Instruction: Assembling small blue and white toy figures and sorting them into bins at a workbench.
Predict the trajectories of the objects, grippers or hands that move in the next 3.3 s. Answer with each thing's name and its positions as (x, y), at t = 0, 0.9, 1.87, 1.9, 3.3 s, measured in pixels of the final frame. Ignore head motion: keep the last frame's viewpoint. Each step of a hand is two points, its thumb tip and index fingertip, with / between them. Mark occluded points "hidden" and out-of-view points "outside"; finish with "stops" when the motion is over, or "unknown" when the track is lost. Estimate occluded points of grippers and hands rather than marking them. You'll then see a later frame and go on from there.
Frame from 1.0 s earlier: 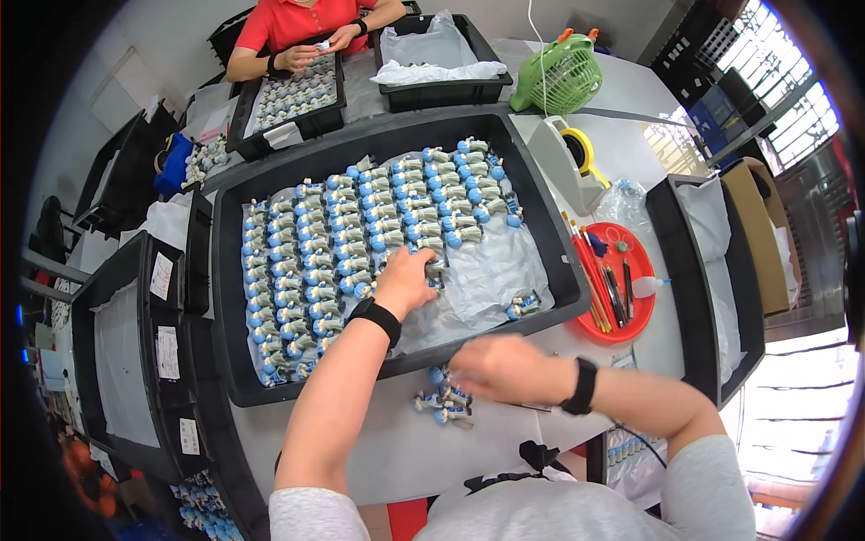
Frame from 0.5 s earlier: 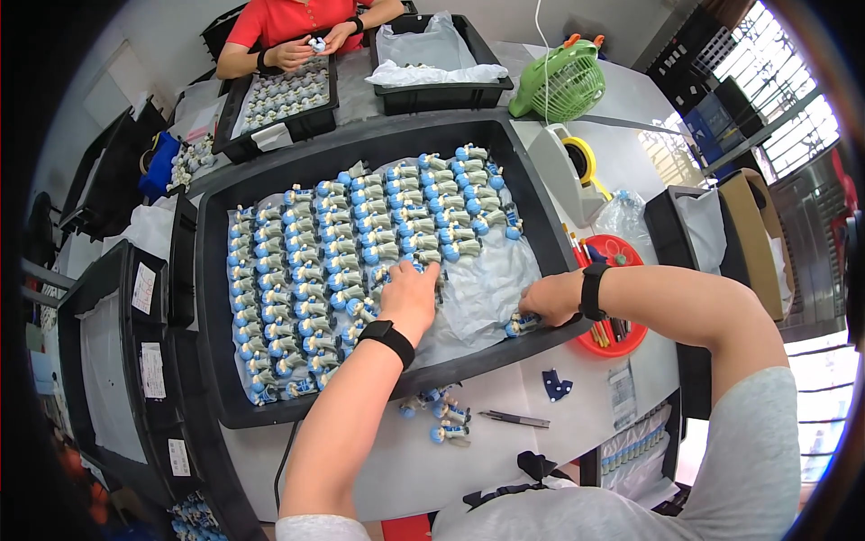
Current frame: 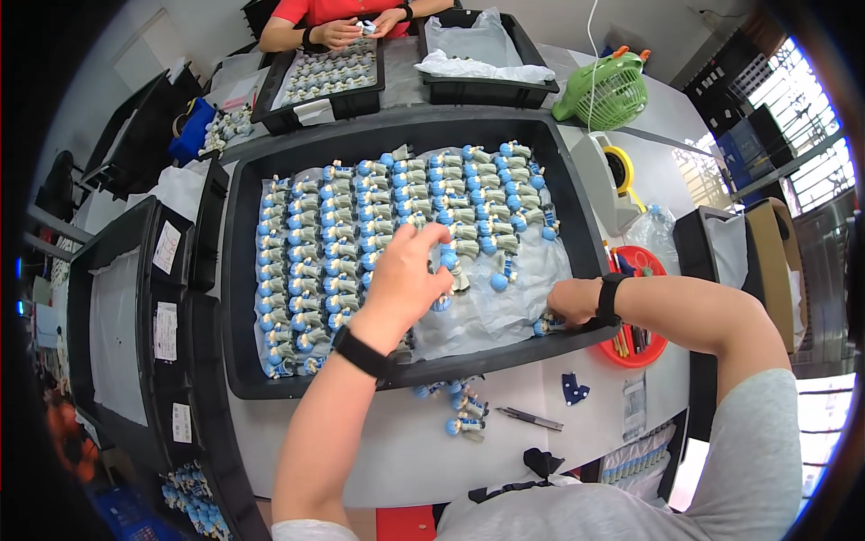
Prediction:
small bunch of blue and white toy figures: (547, 323) (470, 434) hidden hidden hidden
small bunch of blue and white toy figures: (441, 296) (432, 418) hidden hidden hidden
blue and white toy figure: (454, 269) (454, 269) (467, 264) (469, 265) (431, 399)
handful of blue and white toy figures: (398, 287) (398, 287) (391, 292) (391, 293) (406, 310)
left hand: (439, 274)/(443, 246) (432, 437)/(433, 426) (405, 352)/(425, 317) (405, 352)/(425, 317) (398, 320)/(405, 297)
right hand: (572, 328)/(565, 316) (498, 433)/(489, 422) (497, 274)/(461, 275) (498, 276)/(464, 276) (459, 418)/(430, 408)

